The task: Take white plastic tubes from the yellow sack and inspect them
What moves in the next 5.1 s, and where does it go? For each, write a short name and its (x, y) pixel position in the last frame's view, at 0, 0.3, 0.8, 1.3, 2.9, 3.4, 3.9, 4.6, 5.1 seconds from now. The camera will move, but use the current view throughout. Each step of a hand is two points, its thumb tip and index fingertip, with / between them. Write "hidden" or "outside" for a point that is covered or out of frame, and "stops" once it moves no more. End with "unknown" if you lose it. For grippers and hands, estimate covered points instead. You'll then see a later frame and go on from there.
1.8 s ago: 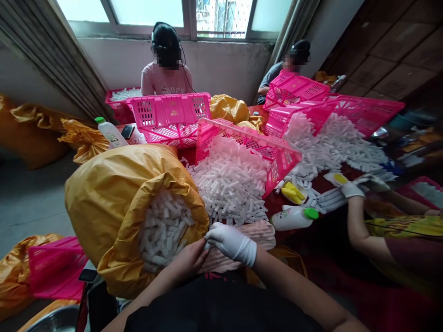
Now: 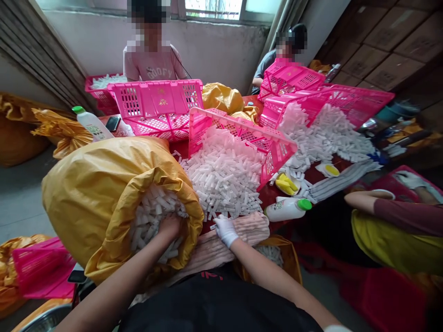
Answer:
white plastic tube: hidden hidden (182, 226) (196, 229) (211, 241) (214, 241) (205, 260) (193, 250) (210, 253)
left hand: (180, 221)/(183, 222) (165, 223)/(172, 217) (177, 231)/(174, 227) (195, 241)/(200, 228) (212, 247)/(212, 253) (210, 251)/(211, 249) (211, 263)/(211, 254) (199, 253)/(200, 250) (209, 260)/(215, 251)

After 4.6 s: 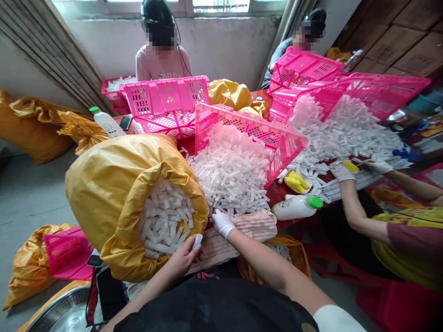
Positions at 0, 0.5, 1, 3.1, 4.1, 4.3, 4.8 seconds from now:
white plastic tube: (197, 243) (212, 245) (211, 241) hidden hidden hidden hidden
white plastic tube: hidden hidden hidden (216, 239) (230, 244) (224, 237) (226, 244)
left hand: (202, 245)/(204, 243) (211, 252)/(218, 244) (212, 247)/(216, 235) (220, 251)/(224, 247) (234, 248)/(235, 239) (230, 244)/(232, 245) (233, 250)/(230, 256)
right hand: (212, 219)/(211, 220) (210, 226)/(212, 226) (216, 218)/(210, 224) (216, 225)/(219, 220) (227, 221)/(228, 223) (229, 225)/(219, 230) (229, 237)/(219, 239)

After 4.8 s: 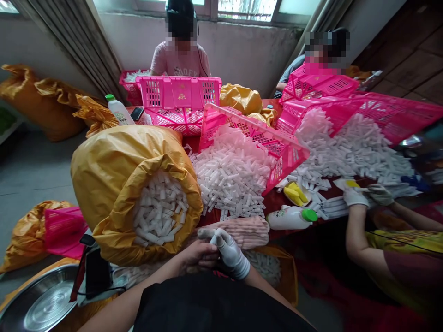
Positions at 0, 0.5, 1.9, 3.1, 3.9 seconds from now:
white plastic tube: hidden hidden hidden (174, 225) (193, 227)
left hand: (219, 248)/(216, 253) (182, 209)/(185, 206) (193, 230)/(194, 238) (173, 228)/(175, 219) (193, 232)/(196, 232)
right hand: (217, 235)/(207, 235) (242, 235)/(240, 235) (200, 218)/(197, 220) (207, 212)/(208, 213) (201, 213)/(195, 219)

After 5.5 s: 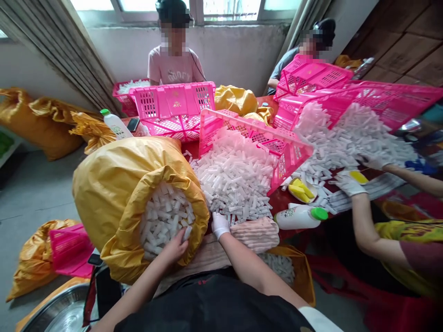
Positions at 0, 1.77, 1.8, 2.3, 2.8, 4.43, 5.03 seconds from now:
left hand: (188, 241)/(189, 229) (189, 235)/(193, 233) (189, 233)/(192, 231) (192, 232)/(193, 232) (205, 246)/(207, 247) (194, 233)/(196, 234) (189, 244)/(190, 239)

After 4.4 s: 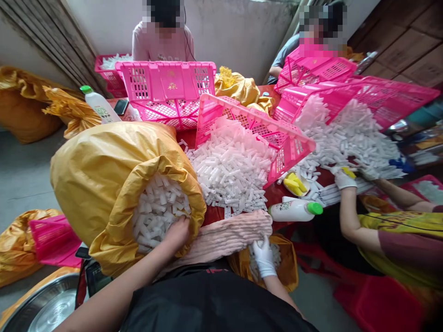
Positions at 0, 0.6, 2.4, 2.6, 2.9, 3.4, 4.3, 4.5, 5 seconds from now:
white plastic tube: hidden hidden hidden hidden (178, 226) (176, 229) (198, 237) (199, 235) (206, 240)
left hand: (191, 226)/(193, 226) (185, 236)/(187, 231) (175, 240)/(179, 241) (175, 240)/(179, 241) (177, 225)/(175, 215) (177, 231)/(174, 225) (199, 241)/(203, 233) (202, 243)/(204, 233) (213, 246)/(213, 238)
right hand: (251, 240)/(250, 238) (221, 213)/(221, 206) unknown

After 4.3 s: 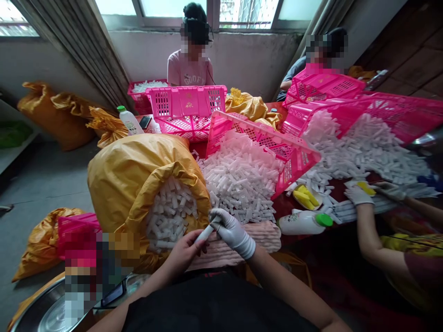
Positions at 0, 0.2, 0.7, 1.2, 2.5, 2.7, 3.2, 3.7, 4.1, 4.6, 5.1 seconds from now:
white plastic tube: hidden hidden hidden hidden (204, 264) (196, 260) (202, 252) hidden hidden hidden hidden
white plastic tube: hidden hidden hidden hidden hidden hidden hidden hidden hidden (187, 226) (207, 229)
left hand: (205, 239)/(208, 234) (208, 241)/(210, 233) (218, 245)/(218, 239) (194, 238)/(199, 237) (211, 263)/(212, 260) (201, 263)/(203, 265) (205, 258)/(210, 262) (196, 246)/(198, 243) (184, 232)/(186, 228) (189, 225)/(184, 215) (212, 229)/(208, 227)
right hand: (211, 222)/(211, 214) (212, 218)/(215, 214) (219, 226)/(216, 229) (265, 247)/(267, 245) (200, 244)/(198, 244) (195, 249)/(194, 242) (207, 235)/(202, 242) (266, 250)/(270, 250) (232, 229)/(229, 227) (217, 217)/(214, 215) (217, 217)/(220, 213)

